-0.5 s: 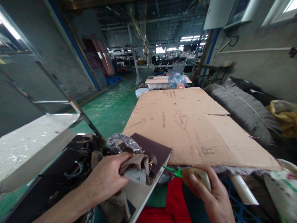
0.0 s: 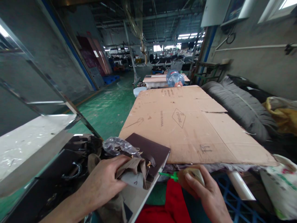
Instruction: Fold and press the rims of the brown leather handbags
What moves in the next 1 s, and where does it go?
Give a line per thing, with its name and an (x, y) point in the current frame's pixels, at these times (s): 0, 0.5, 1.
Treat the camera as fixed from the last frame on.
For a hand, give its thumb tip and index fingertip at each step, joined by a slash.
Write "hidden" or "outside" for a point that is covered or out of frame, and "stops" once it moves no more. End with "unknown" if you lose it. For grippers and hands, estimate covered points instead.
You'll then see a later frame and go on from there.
glue bottle with green nozzle: (190, 178) (193, 180) (189, 186)
right hand: (189, 173)/(189, 174) (189, 180)/(189, 175) (188, 186)/(187, 182)

